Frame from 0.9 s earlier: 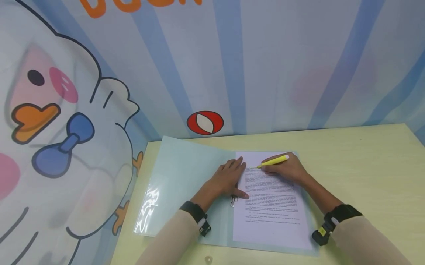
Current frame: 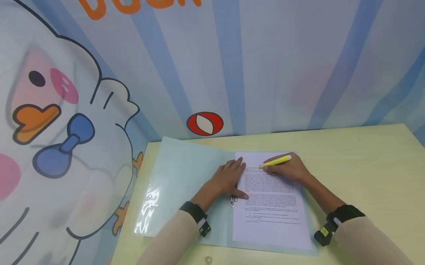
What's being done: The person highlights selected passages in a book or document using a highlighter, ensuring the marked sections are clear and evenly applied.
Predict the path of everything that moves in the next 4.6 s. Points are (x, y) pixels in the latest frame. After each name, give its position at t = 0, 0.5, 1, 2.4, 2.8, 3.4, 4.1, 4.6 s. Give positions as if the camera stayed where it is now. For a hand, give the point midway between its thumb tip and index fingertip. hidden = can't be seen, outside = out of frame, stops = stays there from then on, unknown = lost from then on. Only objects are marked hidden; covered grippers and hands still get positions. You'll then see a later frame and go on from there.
yellow highlighter: (276, 161) (278, 161) (279, 162) (283, 162) (284, 162) (285, 162) stops
right hand: (262, 163) (263, 163) (265, 163) (269, 163) stops

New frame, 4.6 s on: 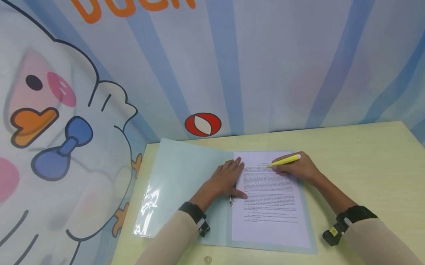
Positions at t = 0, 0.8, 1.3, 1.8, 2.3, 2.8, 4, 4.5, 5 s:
yellow highlighter: (286, 161) (287, 161) (288, 161) (290, 161) (292, 160) (292, 161) (296, 161) stops
right hand: (270, 163) (272, 163) (272, 163) (274, 163) (275, 163) (276, 163) (279, 163) stops

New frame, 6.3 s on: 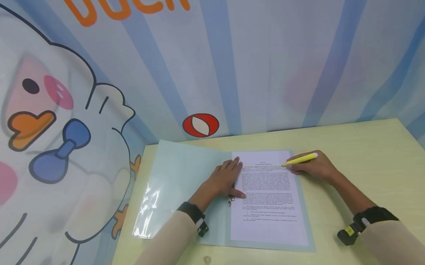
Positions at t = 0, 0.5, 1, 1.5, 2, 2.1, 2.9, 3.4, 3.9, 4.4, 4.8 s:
yellow highlighter: (300, 160) (302, 160) (304, 160) (305, 160) (306, 159) (307, 155) (279, 153) (265, 158) (261, 159) (258, 160) (257, 160)
right hand: (284, 162) (285, 162) (286, 162) (288, 162) (288, 161) (288, 158) (263, 156) (251, 161) (247, 161) stops

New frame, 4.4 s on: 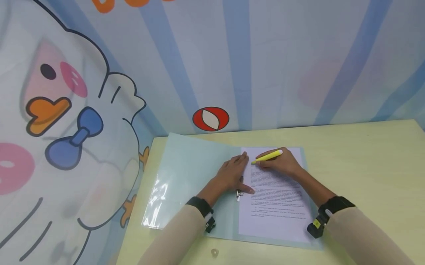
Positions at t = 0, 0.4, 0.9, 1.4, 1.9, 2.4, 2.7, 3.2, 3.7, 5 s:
yellow highlighter: (268, 157) (267, 156) (267, 156) (267, 157) (267, 157) (269, 158) (269, 158) (270, 157) (272, 157) (278, 157)
right hand: (255, 159) (254, 159) (253, 159) (253, 159) (254, 159) (255, 160) (255, 160) (256, 160) (258, 159) (263, 160)

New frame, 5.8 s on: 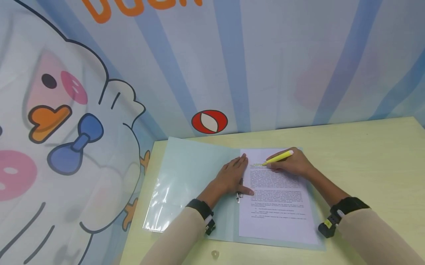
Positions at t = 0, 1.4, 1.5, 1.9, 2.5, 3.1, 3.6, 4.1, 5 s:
yellow highlighter: (279, 158) (285, 158) (285, 158) (286, 158) (288, 158) (290, 158) (291, 158) (293, 158) (296, 158)
right hand: (265, 161) (270, 161) (270, 161) (271, 161) (272, 161) (274, 162) (276, 162) stops

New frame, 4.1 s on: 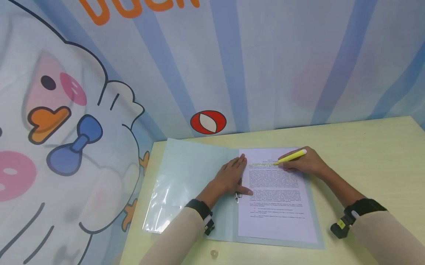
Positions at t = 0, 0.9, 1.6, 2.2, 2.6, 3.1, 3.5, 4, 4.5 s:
yellow highlighter: (292, 157) (294, 157) (296, 157) (299, 157) (300, 156) (301, 157) (302, 157) (304, 157) (306, 157)
right hand: (276, 161) (278, 161) (280, 161) (282, 161) (283, 161) (284, 161) (285, 161) stops

